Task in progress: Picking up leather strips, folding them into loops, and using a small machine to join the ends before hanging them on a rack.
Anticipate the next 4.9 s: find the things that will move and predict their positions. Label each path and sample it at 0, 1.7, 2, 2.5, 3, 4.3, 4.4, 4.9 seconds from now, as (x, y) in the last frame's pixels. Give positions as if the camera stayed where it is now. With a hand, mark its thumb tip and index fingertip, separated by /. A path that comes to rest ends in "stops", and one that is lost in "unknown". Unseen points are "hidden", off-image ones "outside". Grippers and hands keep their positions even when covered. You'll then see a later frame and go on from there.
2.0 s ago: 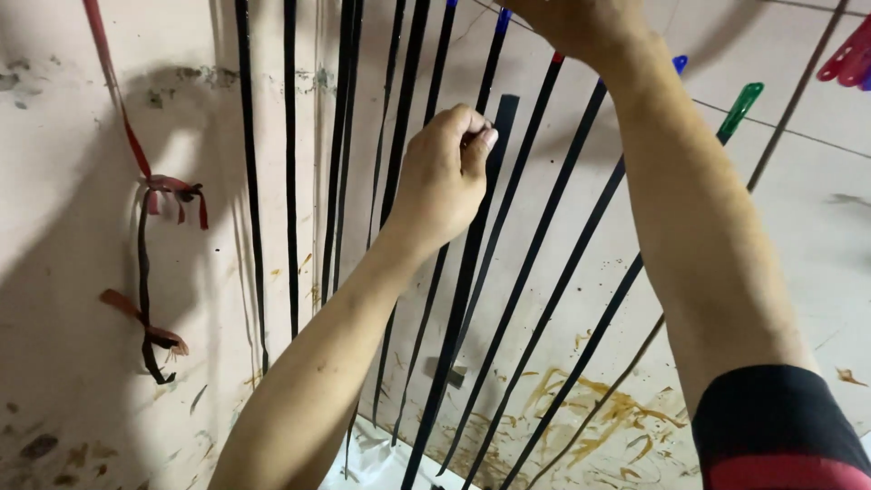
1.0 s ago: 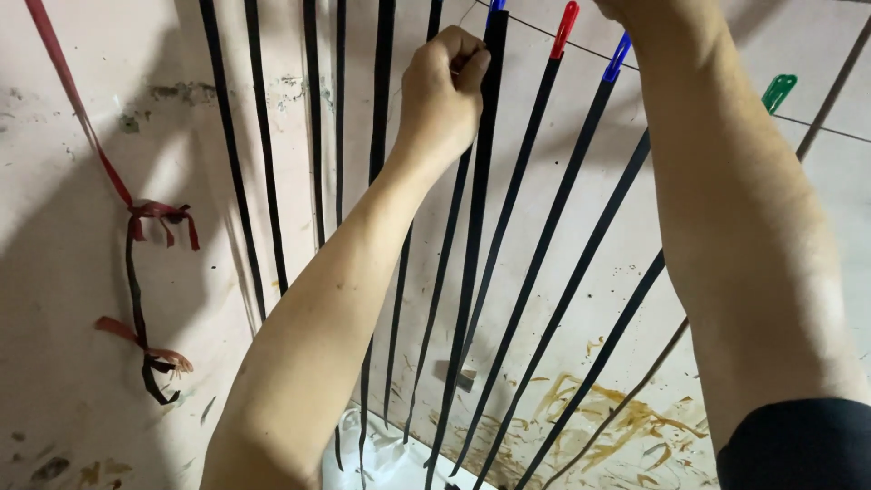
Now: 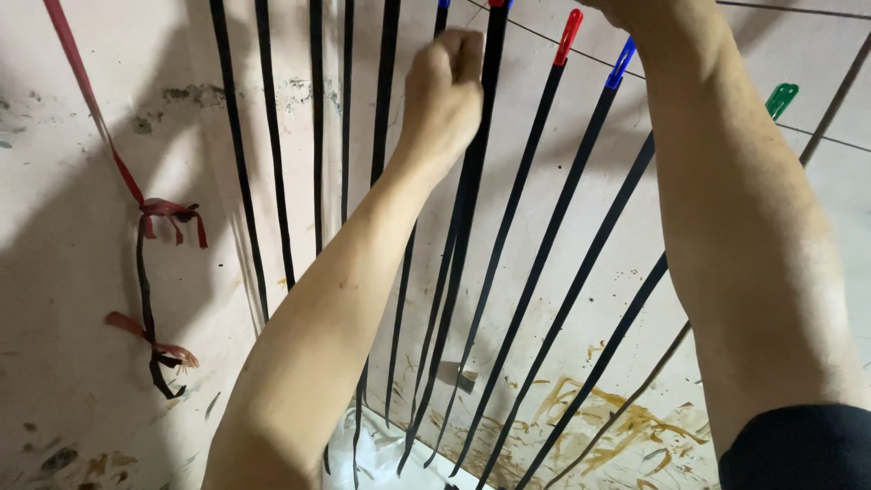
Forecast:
black leather strip: (460, 245) (439, 249) (446, 260) (446, 260) (446, 260) hidden hidden hidden
left hand: (475, 41)/(490, 53) (440, 230)/(432, 195) (454, 348)/(455, 290) outside outside outside outside outside
right hand: (635, 49)/(637, 45) (519, 62)/(532, 61) (510, 215)/(513, 194) outside unknown

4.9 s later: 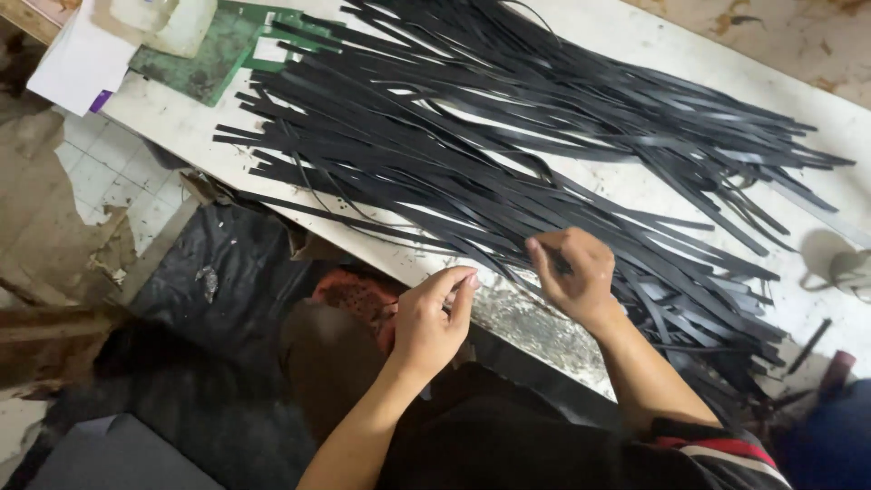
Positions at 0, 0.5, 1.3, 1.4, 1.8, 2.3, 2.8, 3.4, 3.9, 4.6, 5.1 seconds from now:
black leather strip: (456, 253) (456, 253) (511, 264) (532, 267) (702, 301) (865, 325) outside outside outside outside outside
left hand: (474, 279)/(476, 273) (490, 300)/(492, 295) (565, 307)/(572, 303) (595, 315)/(602, 310) (815, 342)/(844, 325) outside outside outside outside outside outside
right hand: (531, 241)/(536, 250) (521, 265)/(521, 261) (602, 298)/(607, 290) (633, 309)/(637, 300) (806, 352)/(815, 343) outside outside outside outside outside outside

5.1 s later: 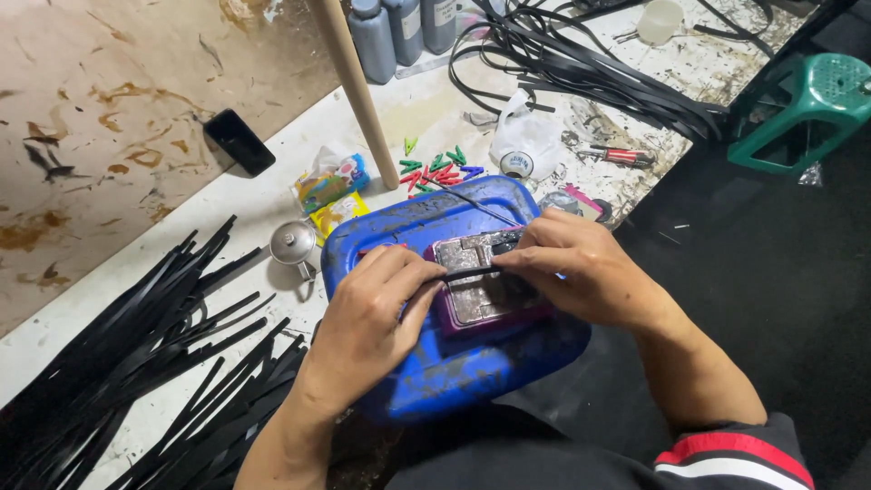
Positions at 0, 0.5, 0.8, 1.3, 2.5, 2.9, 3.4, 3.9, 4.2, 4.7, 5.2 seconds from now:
black leather strip: (320, 340) (332, 334) (342, 324) (345, 325) (352, 327) (356, 323) (362, 321) (374, 314) (396, 299) (458, 282) (507, 272)
left hand: (439, 281)/(446, 277) (453, 284)/(458, 281) (485, 276)/(477, 284) (493, 277)/(494, 281) (500, 276)/(501, 272) (497, 278)/(507, 271) (497, 277)/(509, 276) (498, 279)/(510, 275) (496, 280)/(507, 276) stops
right hand: (510, 263)/(499, 269) (525, 263)/(513, 263) (550, 258)/(543, 259) (554, 254)/(546, 259) (555, 259)/(539, 257) (553, 261)/(541, 256) (551, 256)/(547, 259) (541, 257)/(542, 262) (572, 257)/(575, 259) (555, 262)/(556, 263) (542, 263)/(542, 267)

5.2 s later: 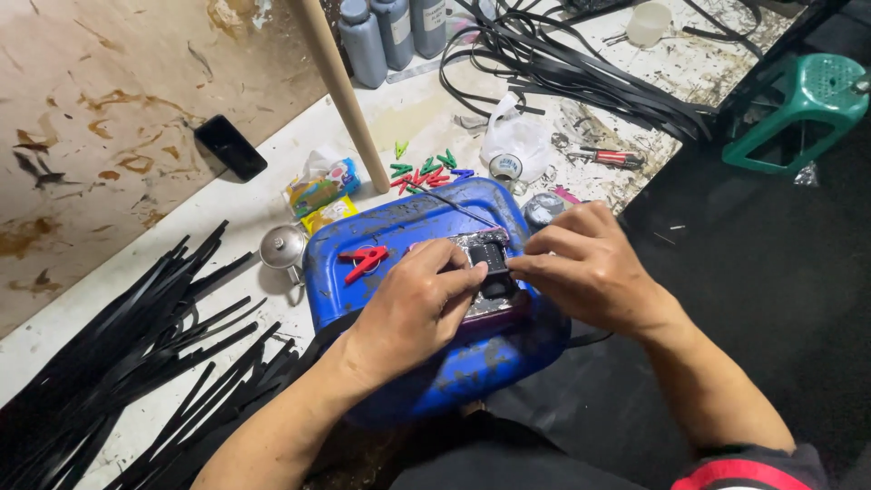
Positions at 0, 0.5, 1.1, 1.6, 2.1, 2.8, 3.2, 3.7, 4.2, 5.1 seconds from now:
black leather strip: (483, 274) (493, 271) (521, 271) (529, 270) (554, 276) (592, 277) (607, 280) (603, 285) (597, 292) (602, 301)
right hand: (518, 264)/(519, 269) (514, 267)/(516, 272) (547, 264)/(546, 269) (533, 272)/(539, 271) (508, 273)/(512, 275) (547, 270)/(553, 273) (554, 270)/(558, 271) (535, 272)/(539, 270) (518, 274)/(523, 276) (521, 270)/(527, 273)

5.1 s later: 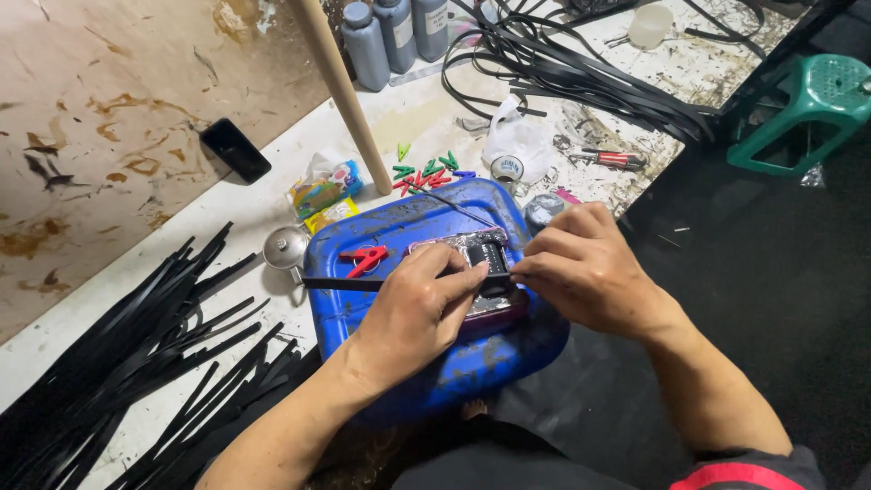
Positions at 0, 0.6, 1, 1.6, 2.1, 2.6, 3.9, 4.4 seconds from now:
black leather strip: (599, 299) (605, 312) (593, 319) (593, 313) (601, 318) (605, 318) (607, 443) outside
left hand: (477, 280)/(488, 277) (474, 280)/(487, 276) (474, 281)/(488, 274) (475, 295)/(496, 273) (524, 334)/(527, 260) (534, 336)/(542, 257) (521, 388)/(514, 401) outside
right hand: (519, 269)/(525, 272) (543, 268)/(547, 268) (536, 267)/(540, 268) (520, 270)/(521, 275) (555, 261)/(554, 264) (569, 262)/(566, 261) (588, 391)/(581, 384) outside

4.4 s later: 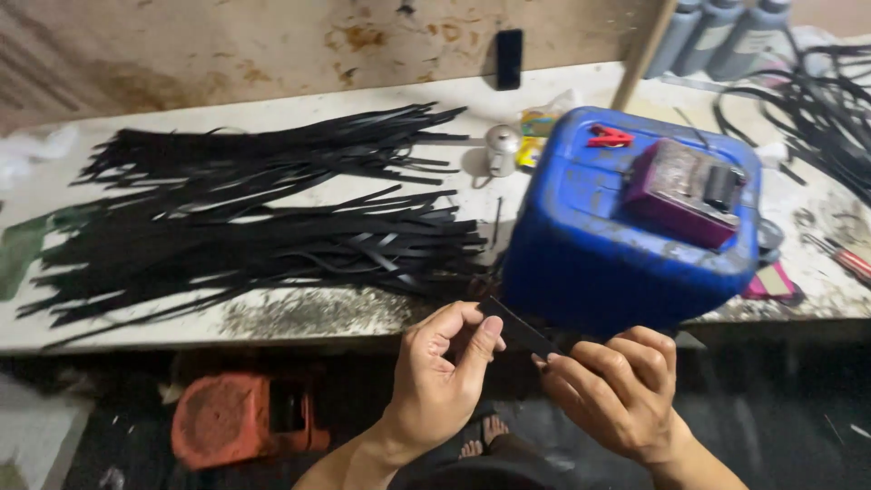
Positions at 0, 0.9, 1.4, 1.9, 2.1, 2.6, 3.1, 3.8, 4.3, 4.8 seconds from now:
black leather strip: (565, 367) (407, 419) (367, 434) (252, 454) (181, 466) outside outside outside outside outside
left hand: (498, 322)/(493, 343) outside outside outside outside outside outside outside outside unknown
right hand: (541, 362)/(556, 363) (411, 400)/(425, 389) (376, 413)/(385, 400) (307, 420)/(311, 411) (259, 422)/(263, 415) (58, 394)/(64, 394) outside outside outside outside

